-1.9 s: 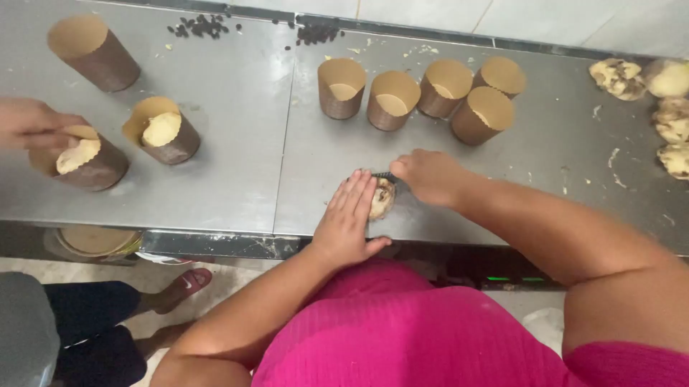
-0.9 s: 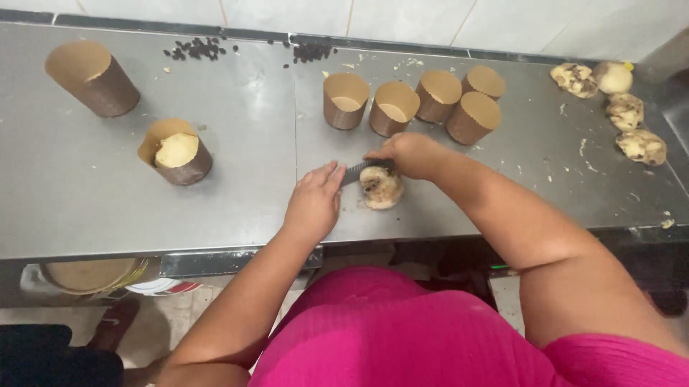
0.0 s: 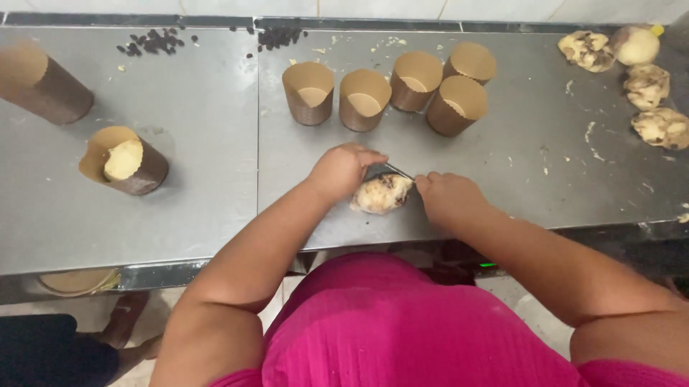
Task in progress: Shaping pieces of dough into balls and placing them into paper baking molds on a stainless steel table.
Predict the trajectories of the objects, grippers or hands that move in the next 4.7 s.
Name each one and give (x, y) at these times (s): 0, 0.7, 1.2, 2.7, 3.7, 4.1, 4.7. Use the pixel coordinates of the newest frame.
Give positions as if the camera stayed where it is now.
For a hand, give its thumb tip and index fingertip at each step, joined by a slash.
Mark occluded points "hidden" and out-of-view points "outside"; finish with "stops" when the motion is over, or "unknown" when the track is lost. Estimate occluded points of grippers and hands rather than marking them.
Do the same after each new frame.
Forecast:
ridged metal dough scraper: (399, 172) (320, 176) (306, 208) (289, 203) (364, 189) (324, 210) (440, 176)
chocolate chip dough piece: (382, 193) (328, 202) (328, 207) (314, 205) (352, 210) (307, 207) (287, 60)
left hand: (370, 160)/(385, 159) (299, 156)/(308, 160) (292, 232)/(297, 219) (272, 225)/(275, 212) (346, 258)/(339, 190) (321, 246)/(298, 169) (317, 92)/(286, 34)
right hand: (428, 195)/(427, 193) (346, 192)/(339, 193) (325, 180)/(328, 185) (308, 178)/(317, 176) (377, 227)/(385, 219) (319, 225)/(333, 218) (439, 189)/(440, 175)

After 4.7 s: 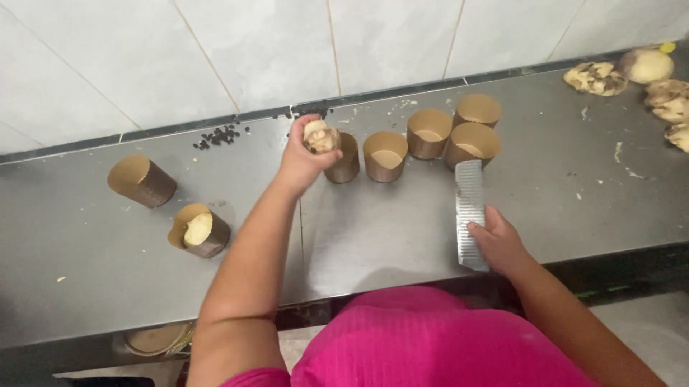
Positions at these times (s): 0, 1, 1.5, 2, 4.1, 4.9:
ridged metal dough scraper: (469, 214) (495, 216) (492, 216) (505, 215) (555, 201) (555, 201)
chocolate chip dough piece: (320, 137) (345, 153) (346, 157) (342, 154) hidden (194, 186)
chocolate chip dough piece: (678, 135) hidden hidden hidden (671, 147) (414, 231)
brown paper baking mold: (342, 159) (342, 159) (342, 159) (339, 160) hidden (196, 188)
left hand: (346, 157)/(318, 118) (347, 173)/(348, 138) (344, 153)/(340, 156) (338, 183)/(336, 172) (351, 237)/(349, 240) (399, 278)/(386, 231)
right hand: (471, 226)/(470, 213) (492, 230)/(488, 212) (491, 230)/(488, 210) (503, 224)/(498, 207) (652, 156)/(665, 148) (440, 249)/(449, 233)

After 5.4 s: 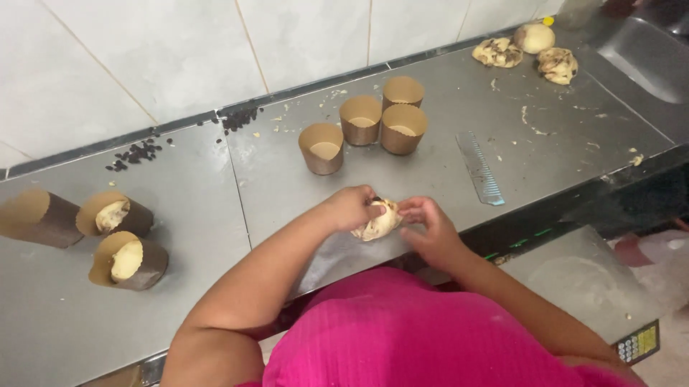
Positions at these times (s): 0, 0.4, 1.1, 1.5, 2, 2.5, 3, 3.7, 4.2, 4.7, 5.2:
ridged metal dough scraper: (479, 169) (479, 169) (479, 169) (479, 169) (479, 169) (479, 169) (479, 169) (488, 159) (318, 234) (387, 200) (333, 200)
chocolate chip dough piece: (377, 219) (373, 217) (356, 201) (349, 228) (367, 217) (359, 205) (353, 225) (347, 225) (347, 226) (369, 215) (330, 227)
left hand: (384, 208)/(374, 201) (371, 248)/(377, 208) (353, 233)/(343, 199) (341, 245)/(344, 211) (365, 242)/(370, 200) (367, 225)/(350, 198) (357, 250)/(342, 199) (360, 257)/(322, 202) (324, 268)/(302, 233) (377, 246)/(358, 182) (333, 257)/(328, 200)
right hand: (397, 229)/(402, 201) (363, 212)/(371, 203) (349, 209)/(360, 174) (352, 245)/(350, 220) (361, 233)/(364, 207) (359, 200)/(366, 190) (341, 224)/(347, 201) (491, 169)/(502, 157) (328, 207)/(321, 209) (410, 211)/(410, 207) (351, 222)/(354, 221)

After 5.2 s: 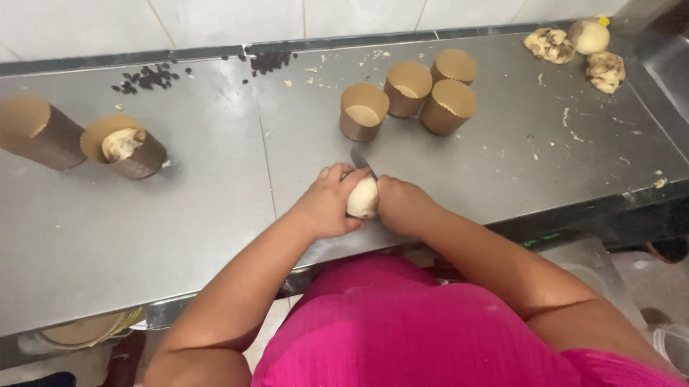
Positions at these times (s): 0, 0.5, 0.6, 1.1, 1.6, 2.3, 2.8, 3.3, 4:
ridged metal dough scraper: (367, 171) (322, 190) (327, 190) (395, 181) (311, 198) (456, 170) (417, 167) (328, 173) (376, 137)
chocolate chip dough piece: (363, 198) (339, 206) (345, 207) (383, 195) (327, 220) (360, 171) (387, 181) (334, 197) (371, 193)
left hand: (363, 229)/(368, 170) (345, 243)/(312, 192) (359, 244)/(317, 194) (392, 232)/(387, 148) (339, 250)/(316, 200) (375, 187)/(350, 156) (374, 159)/(351, 147) (340, 231)/(319, 180) (389, 219)/(379, 176)
right hand: (383, 197)/(385, 196) (334, 186)/(340, 190) (338, 186)/(344, 187) (411, 201)/(413, 197) (339, 212)/(341, 204) (458, 183)/(465, 178) (417, 194)/(420, 191) (351, 193)/(350, 185) (408, 140)/(402, 142)

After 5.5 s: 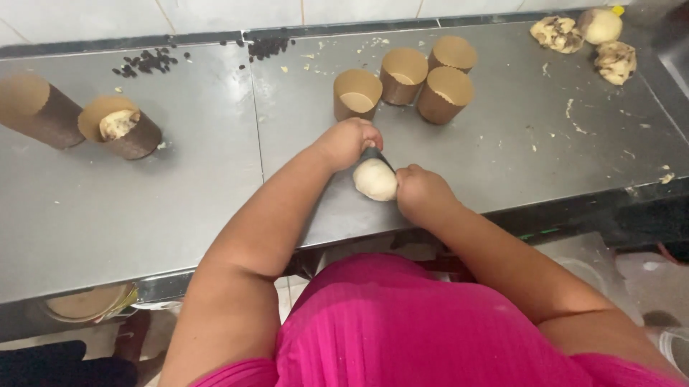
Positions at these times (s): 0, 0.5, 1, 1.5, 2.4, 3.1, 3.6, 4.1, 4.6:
ridged metal dough scraper: (384, 162) (327, 169) (338, 168) (386, 161) (321, 172) (456, 150) (468, 150) stops
chocolate chip dough piece: (375, 180) (328, 191) (347, 185) (378, 179) (323, 197) (353, 70) (352, 80) (352, 90) (351, 98)
left hand: (377, 142)/(378, 149) (306, 154)/(310, 159) (325, 202)/(325, 193) (368, 150)/(372, 152) (342, 223)/(311, 161) (356, 104)/(355, 57) (344, 113)/(359, 95) (369, 83)/(359, 77) (325, 115)/(335, 124)
right hand: (404, 182)/(407, 189) (346, 177)/(345, 185) (341, 158)/(339, 167) (432, 173)/(429, 173) (340, 215)/(346, 203) (455, 170)/(455, 168) (468, 171)/(462, 163) (469, 170)/(462, 164) (468, 177)/(462, 171)

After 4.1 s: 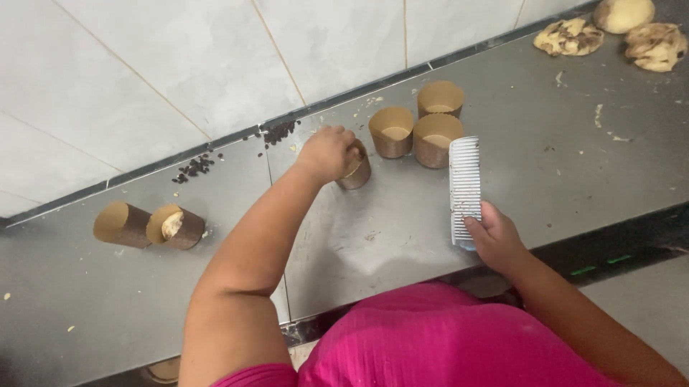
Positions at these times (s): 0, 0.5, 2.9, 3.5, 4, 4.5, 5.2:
ridged metal dough scraper: (465, 192) (466, 193) (534, 168) stops
chocolate chip dough piece: (333, 165) (336, 170) hidden (104, 317) stops
chocolate chip dough piece: (655, 46) hidden (593, 84) (372, 238) (371, 220) (397, 220) (392, 225)
brown paper baking mold: (354, 167) (345, 172) hidden (109, 318) stops
left hand: (355, 149)/(347, 146) (323, 186)/(333, 191) (311, 247)/(309, 238) (306, 294)/(299, 284) (367, 278)/(353, 234) (407, 244)/(392, 207) (389, 230)/(372, 211)
right hand: (469, 214)/(465, 206) (471, 221)/(467, 213) (584, 84)/(587, 70) (370, 268)/(375, 254) (367, 216)/(378, 186) (432, 232)/(436, 216) (402, 209)/(411, 211)

